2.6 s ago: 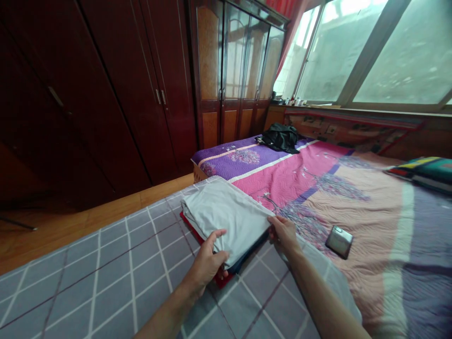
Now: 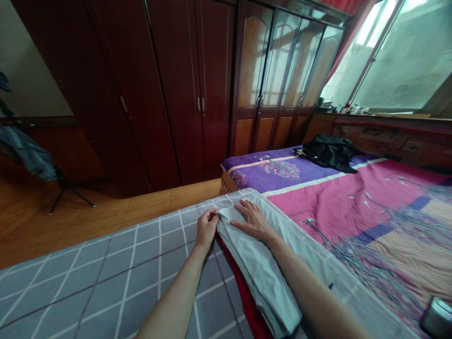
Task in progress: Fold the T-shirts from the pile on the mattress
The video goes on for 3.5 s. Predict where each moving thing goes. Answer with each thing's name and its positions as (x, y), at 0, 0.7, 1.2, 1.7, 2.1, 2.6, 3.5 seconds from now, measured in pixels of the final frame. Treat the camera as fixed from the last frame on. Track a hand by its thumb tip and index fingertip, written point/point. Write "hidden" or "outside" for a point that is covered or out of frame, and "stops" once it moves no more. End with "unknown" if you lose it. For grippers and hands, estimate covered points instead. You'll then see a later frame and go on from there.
left hand: (219, 213)/(218, 210) (234, 224)/(233, 229) (267, 264)/(259, 269) (289, 293)/(263, 238) (289, 295)/(260, 238) (275, 275)/(251, 232) (275, 277)/(250, 231)
right hand: (231, 222)/(234, 206) (237, 214)/(237, 205) (239, 212)/(239, 205) (275, 220)/(276, 211) (249, 213)/(252, 202) (279, 235)/(278, 222) (253, 209)/(255, 202)

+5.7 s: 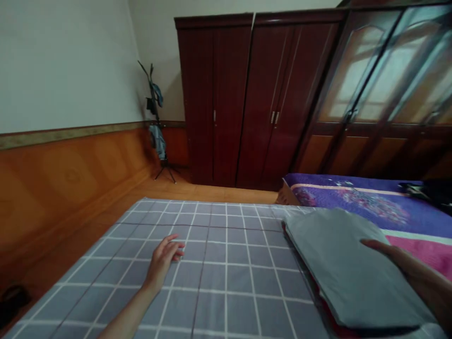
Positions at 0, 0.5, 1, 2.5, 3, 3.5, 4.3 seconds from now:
light grey T-shirt: hidden (238, 218) (136, 317) stops
red T-shirt: hidden hidden (160, 236) (156, 252) (202, 172) (190, 209) (207, 215)
red T-shirt: hidden hidden hidden hidden (151, 254) (151, 254) (151, 264)
left hand: (180, 242)/(179, 236) (161, 234)/(165, 229) (90, 229)/(115, 226) (118, 236)/(119, 232) (117, 235)/(121, 231) (126, 239)/(127, 239) (145, 227)/(147, 232)

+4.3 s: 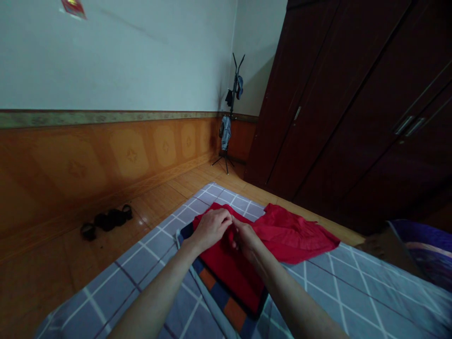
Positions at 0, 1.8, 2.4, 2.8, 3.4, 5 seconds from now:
red T-shirt: (291, 235) (315, 232) (306, 261) (299, 281) (294, 246) hidden
red T-shirt: (230, 259) (266, 232) (286, 273) (303, 309) (316, 297) hidden
navy T-shirt: (189, 232) (189, 232) (189, 232) (189, 232) (231, 266) hidden
left hand: (228, 219)/(229, 224) (217, 203)/(217, 207) (201, 218)/(201, 219) (211, 205)/(213, 208) (233, 228)/(241, 230) (216, 214)/(217, 219)
right hand: (231, 216)/(230, 230) (326, 179)/(331, 180) unknown

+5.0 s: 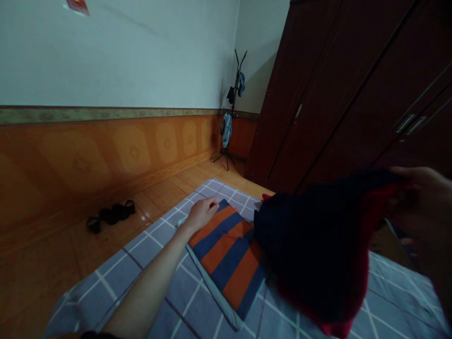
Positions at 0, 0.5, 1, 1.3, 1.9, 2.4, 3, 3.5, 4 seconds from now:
light grey T-shirt: (215, 293) (215, 293) (215, 293) (215, 293) (215, 293) (215, 293) (208, 239) (214, 242) (219, 239)
red T-shirt: hidden (289, 210) (304, 253) (306, 258) (352, 311) (336, 298) (306, 260) stops
red T-shirt: hidden (359, 290) (332, 298) (333, 300) hidden hidden (324, 303) (329, 306) (330, 308)
navy T-shirt: hidden (316, 257) (249, 274) (253, 277) (372, 248) (298, 280) (239, 283) (248, 282) (252, 279)
orange and blue striped T-shirt: (226, 252) (226, 252) (216, 242) (217, 246) (302, 238) (284, 226) (247, 226) (248, 225) (261, 219)
left hand: (216, 207)/(218, 211) (205, 215)/(205, 215) (224, 214)/(224, 216) (239, 230)/(241, 233) (219, 208)/(222, 207) (203, 215)/(203, 211) (206, 212)/(207, 210) (228, 217)/(228, 213) (242, 235)/(248, 225)

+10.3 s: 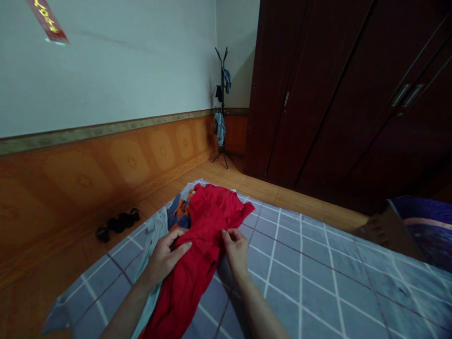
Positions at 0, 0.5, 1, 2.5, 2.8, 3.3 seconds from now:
red T-shirt: hidden hidden (336, 293) (353, 336) outside (292, 298)
red T-shirt: hidden (167, 332) (167, 332) (170, 237) (171, 243) (171, 243)
left hand: (191, 241)/(192, 241) (210, 253)/(216, 232) (221, 231)/(236, 222) (167, 271)/(172, 267) outside/(276, 313) (248, 248)/(254, 248)

